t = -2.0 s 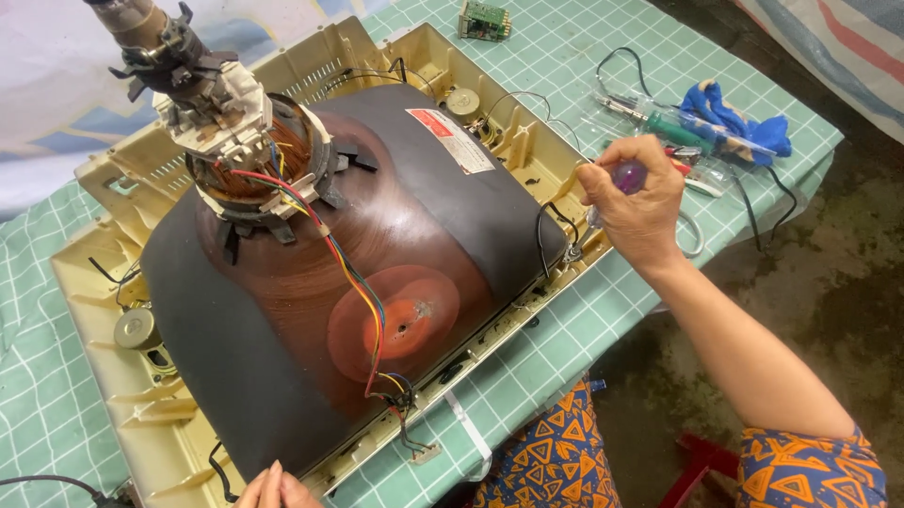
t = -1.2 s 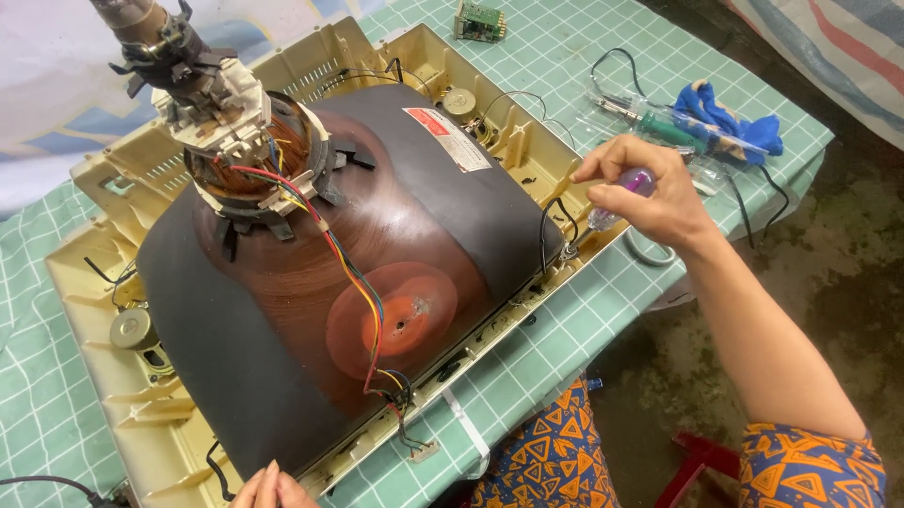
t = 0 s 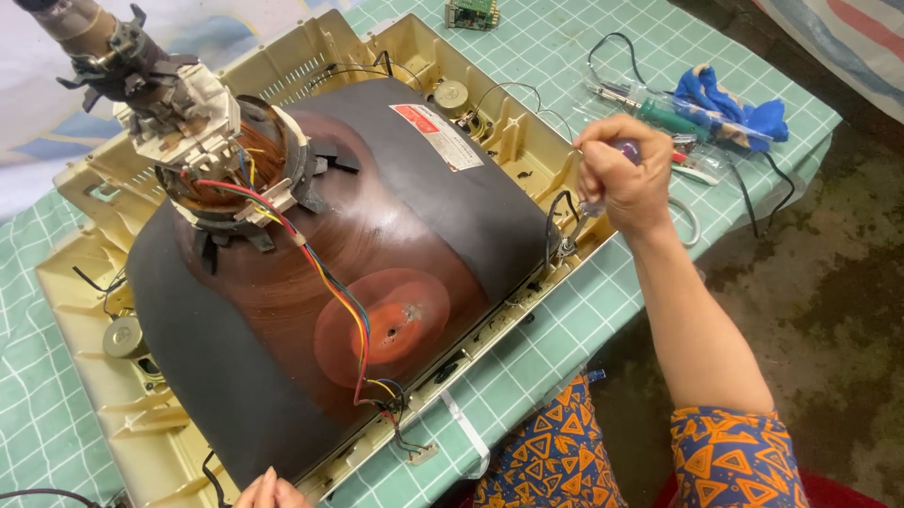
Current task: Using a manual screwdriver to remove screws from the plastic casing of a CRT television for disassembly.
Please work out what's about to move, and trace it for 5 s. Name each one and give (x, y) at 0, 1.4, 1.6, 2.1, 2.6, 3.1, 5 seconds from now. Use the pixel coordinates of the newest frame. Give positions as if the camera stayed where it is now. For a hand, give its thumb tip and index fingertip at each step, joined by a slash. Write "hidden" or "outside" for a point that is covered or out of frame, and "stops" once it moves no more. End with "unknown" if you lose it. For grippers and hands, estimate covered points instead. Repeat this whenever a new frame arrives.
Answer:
purple-handled screwdriver: (599, 198) (605, 201) (602, 201) (607, 200) (622, 205) (629, 209) (627, 215)
right hand: (589, 148)/(579, 153) (599, 166)/(588, 153) (609, 177)/(586, 165) (597, 161)/(606, 181) (623, 149)/(630, 174) (626, 152)/(634, 173) (648, 190)/(633, 176)

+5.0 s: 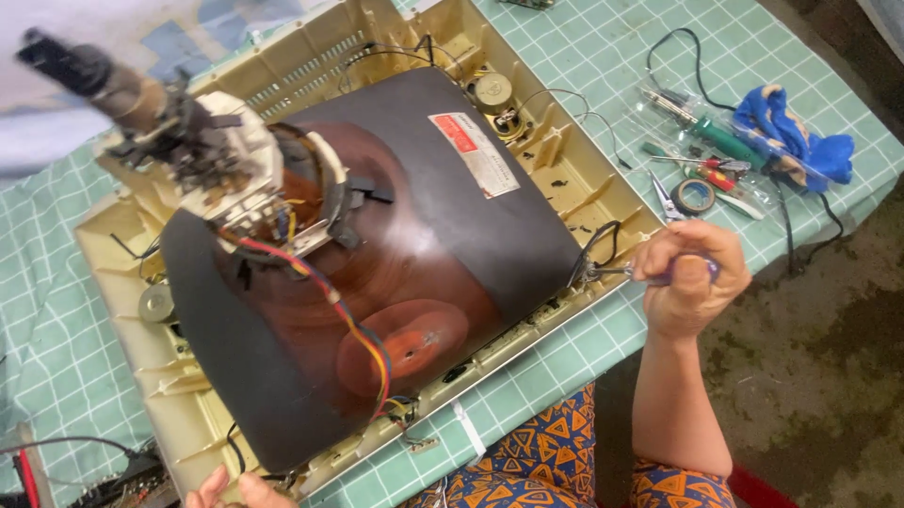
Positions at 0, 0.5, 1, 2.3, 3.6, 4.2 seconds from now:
purple-handled screwdriver: (658, 274) hidden hidden outside outside outside

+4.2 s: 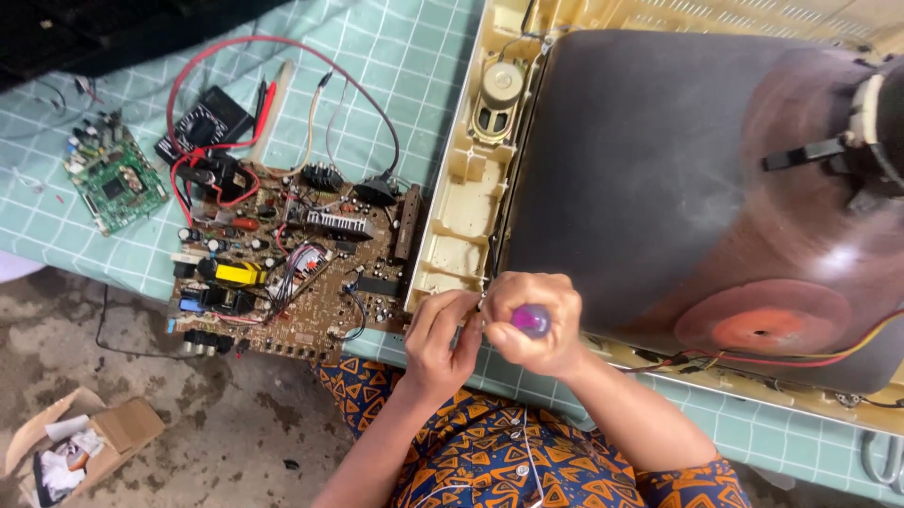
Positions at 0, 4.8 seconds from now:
purple-handled screwdriver: (518, 316) outside
right hand: (481, 327)/(496, 327) outside

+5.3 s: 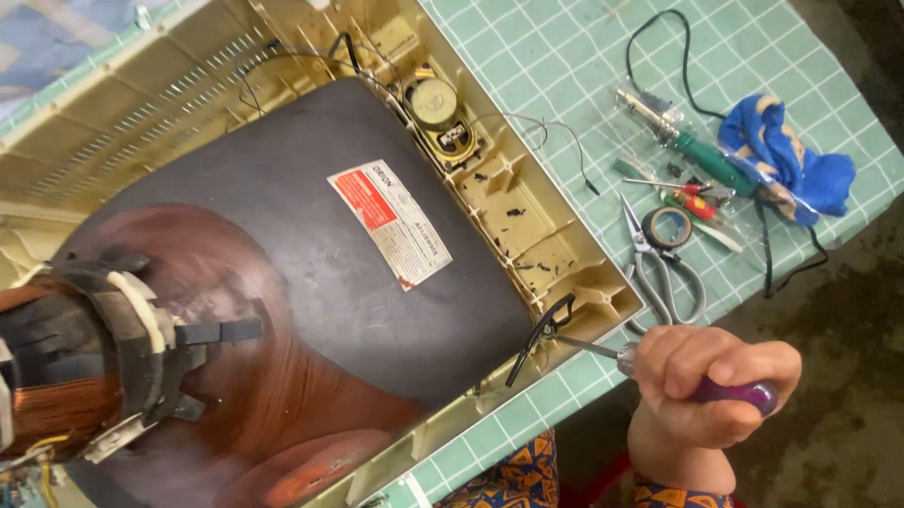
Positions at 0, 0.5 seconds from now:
right hand: (751, 422)/(726, 378) (768, 411)/(725, 367)

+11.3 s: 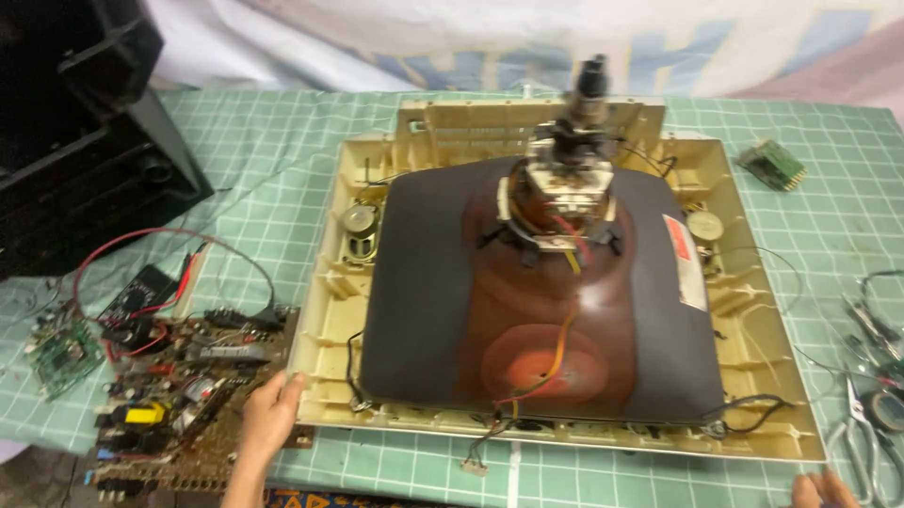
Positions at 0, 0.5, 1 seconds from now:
left hand: (300, 377)/(309, 378) (312, 377)/(323, 358) (315, 388)/(321, 365)

